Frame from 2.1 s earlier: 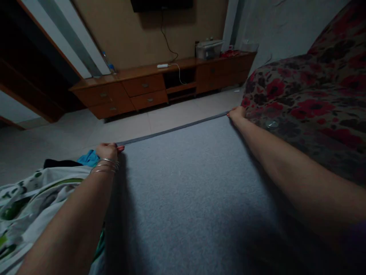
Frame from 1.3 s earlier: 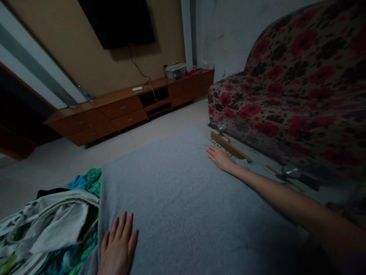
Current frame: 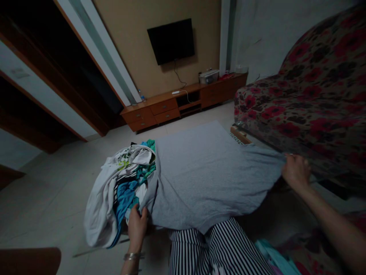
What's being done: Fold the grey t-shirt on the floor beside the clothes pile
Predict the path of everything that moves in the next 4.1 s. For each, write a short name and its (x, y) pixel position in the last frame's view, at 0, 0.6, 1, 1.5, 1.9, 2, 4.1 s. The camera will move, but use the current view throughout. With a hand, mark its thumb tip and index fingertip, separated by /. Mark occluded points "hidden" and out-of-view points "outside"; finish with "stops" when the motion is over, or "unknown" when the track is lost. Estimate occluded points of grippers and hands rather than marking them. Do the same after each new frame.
left hand: (144, 207)/(138, 203) (134, 207)/(135, 206) (150, 205)/(150, 203) (149, 211)/(151, 212) (144, 211)/(145, 213) (143, 212)/(144, 213) (184, 200)/(188, 202)

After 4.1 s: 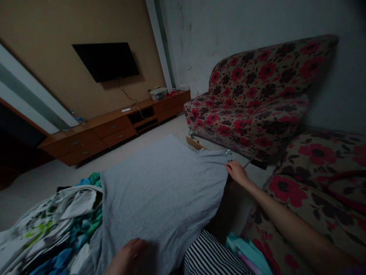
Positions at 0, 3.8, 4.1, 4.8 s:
grey t-shirt: (160, 199) (166, 207) (158, 210) (159, 207)
left hand: (148, 244)/(154, 244) outside outside outside
right hand: (227, 166)/(226, 166) (111, 232)/(110, 235) unknown

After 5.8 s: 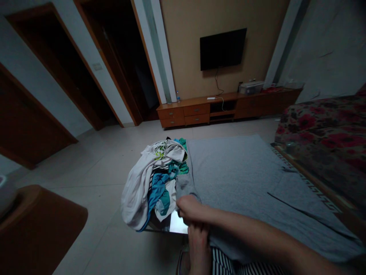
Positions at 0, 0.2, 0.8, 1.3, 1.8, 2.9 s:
left hand: (203, 231)/(208, 218) (197, 233)/(198, 216) (197, 239)/(204, 228) (202, 241)/(209, 231) (201, 243)/(203, 232) (222, 241)/(215, 231)
right hand: (181, 210)/(180, 210) (204, 182)/(202, 183) (194, 174)/(192, 171) (193, 176)/(194, 177) (190, 170)/(192, 169) outside/(306, 272)

